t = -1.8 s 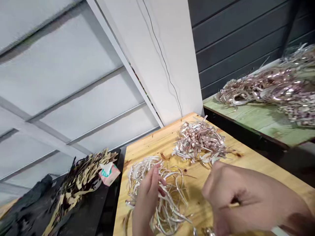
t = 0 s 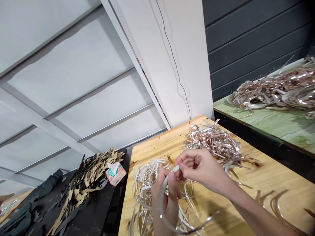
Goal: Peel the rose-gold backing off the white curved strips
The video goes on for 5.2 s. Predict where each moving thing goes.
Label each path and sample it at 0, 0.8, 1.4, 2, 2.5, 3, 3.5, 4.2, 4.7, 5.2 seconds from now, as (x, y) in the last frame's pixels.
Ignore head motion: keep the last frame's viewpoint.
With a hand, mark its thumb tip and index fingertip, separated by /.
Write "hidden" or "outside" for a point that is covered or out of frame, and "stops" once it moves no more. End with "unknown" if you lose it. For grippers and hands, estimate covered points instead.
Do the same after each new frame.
white curved strip: (163, 215) (152, 213) (165, 215) (143, 202) (145, 175) (162, 178) (176, 192) (170, 187) (170, 188) (164, 190)
rose-gold backing with white underside: hidden hidden hidden hidden hidden hidden (188, 190) (184, 179) (186, 180) (190, 179)
left hand: (171, 171)/(177, 188) (169, 175)/(171, 196) (173, 177)/(175, 196) unknown
right hand: (177, 171)/(176, 169) (173, 177)/(170, 184) (177, 174)/(169, 169) (176, 172)/(178, 181) (174, 183)/(179, 192) (181, 191)/(186, 197) (189, 184)/(193, 194) (172, 185)/(187, 195) (174, 183)/(187, 195) (178, 185)/(189, 199)

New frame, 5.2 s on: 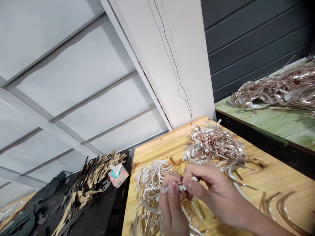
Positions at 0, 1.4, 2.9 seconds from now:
left hand: (175, 185)/(181, 192) (179, 182)/(184, 189) (173, 181)/(187, 197)
right hand: (182, 185)/(192, 198) (187, 177)/(195, 196) (190, 168)/(203, 186)

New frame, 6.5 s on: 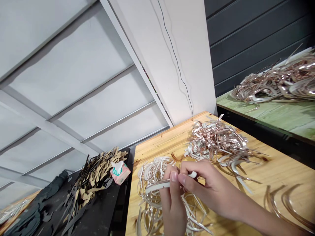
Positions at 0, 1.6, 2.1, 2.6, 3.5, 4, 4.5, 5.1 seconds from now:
white curved strip: (161, 185) (162, 185) (162, 185) (161, 184) (159, 181) (159, 181) (159, 186) (161, 191)
rose-gold backing with white underside: (192, 175) (192, 175) (192, 175) (191, 174) (187, 172) (188, 171) (194, 169) (202, 168)
right hand: (176, 176)/(190, 192) (176, 175)/(191, 191) (176, 175)/(191, 191) (175, 174)/(190, 191) (172, 171)/(182, 189) (173, 170)/(183, 188) (182, 168)/(190, 189) (199, 152)/(210, 173)

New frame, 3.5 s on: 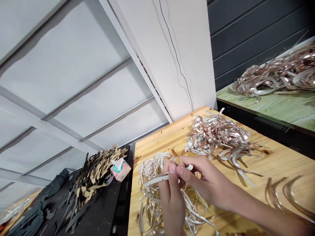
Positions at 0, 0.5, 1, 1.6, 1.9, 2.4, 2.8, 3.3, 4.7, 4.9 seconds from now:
white curved strip: (159, 178) (160, 178) (160, 183) (163, 190) (163, 196) (158, 219) (179, 210) (179, 193) (191, 181) (185, 181)
rose-gold backing with white underside: (189, 168) (190, 167) (198, 165) (206, 164) (212, 150) (193, 163) (201, 167) (207, 148) (222, 142) (232, 121)
left hand: (171, 168)/(164, 162) (172, 166)/(165, 161) (173, 168)/(184, 181) (173, 170)/(188, 192) (166, 175)/(185, 180) (162, 214)/(186, 201) (186, 174)/(190, 172) (181, 175)/(200, 188) (199, 166)/(211, 176) (192, 167)/(201, 176)
right hand: (174, 168)/(184, 185) (174, 166)/(186, 184) (184, 164)/(194, 185) (203, 146)/(214, 168) (224, 134)/(225, 156) (187, 174)/(192, 184) (191, 171)/(203, 187) (203, 152)/(217, 166) (224, 132)/(238, 139) (246, 116)/(263, 125)

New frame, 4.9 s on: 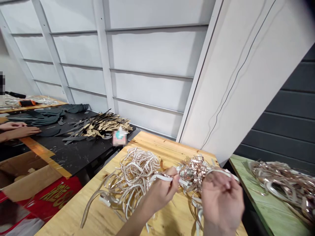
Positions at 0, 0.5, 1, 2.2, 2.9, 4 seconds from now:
white curved strip: (164, 178) (155, 173) (159, 175) (162, 182) (161, 185) (160, 171)
rose-gold backing with white underside: (224, 172) (227, 182) (186, 180) (195, 175) (193, 177) (190, 171)
left hand: (176, 175)/(176, 185) (164, 170)/(167, 182) (159, 172)/(165, 185) (172, 178)/(177, 182) (177, 180)/(179, 185) (171, 169)/(178, 172)
right hand: (234, 177)/(239, 190) (217, 179)/(213, 179) (189, 181)/(177, 179) (184, 176)/(185, 176) (182, 174)/(182, 178) (178, 169)/(180, 173)

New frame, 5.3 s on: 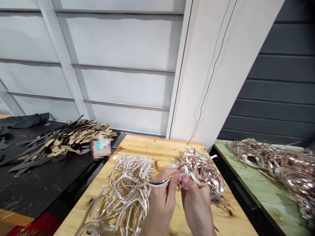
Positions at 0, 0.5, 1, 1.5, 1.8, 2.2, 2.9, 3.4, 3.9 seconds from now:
white curved strip: (163, 184) (163, 183) (165, 183) (166, 182) (163, 183) (158, 180) (164, 174) (159, 182) (160, 221)
rose-gold backing with white underside: (194, 177) (194, 173) (194, 175) (191, 173) (193, 171) (190, 175) (193, 182) (195, 182) (187, 189)
left hand: (175, 176)/(182, 175) (175, 176)/(182, 173) (178, 177)/(185, 175) (179, 177)/(187, 177) (177, 176)/(185, 176) (171, 173)/(178, 172) (174, 177)/(177, 177) (180, 180)/(177, 185) (156, 163)/(154, 169)
right hand: (182, 175)/(186, 180) (183, 176)/(187, 183) (182, 176)/(186, 177) (183, 176)/(187, 181) (184, 176)/(188, 182) (177, 174)/(176, 168) (183, 191)/(182, 191) (183, 189)/(181, 193) (177, 194)/(181, 201)

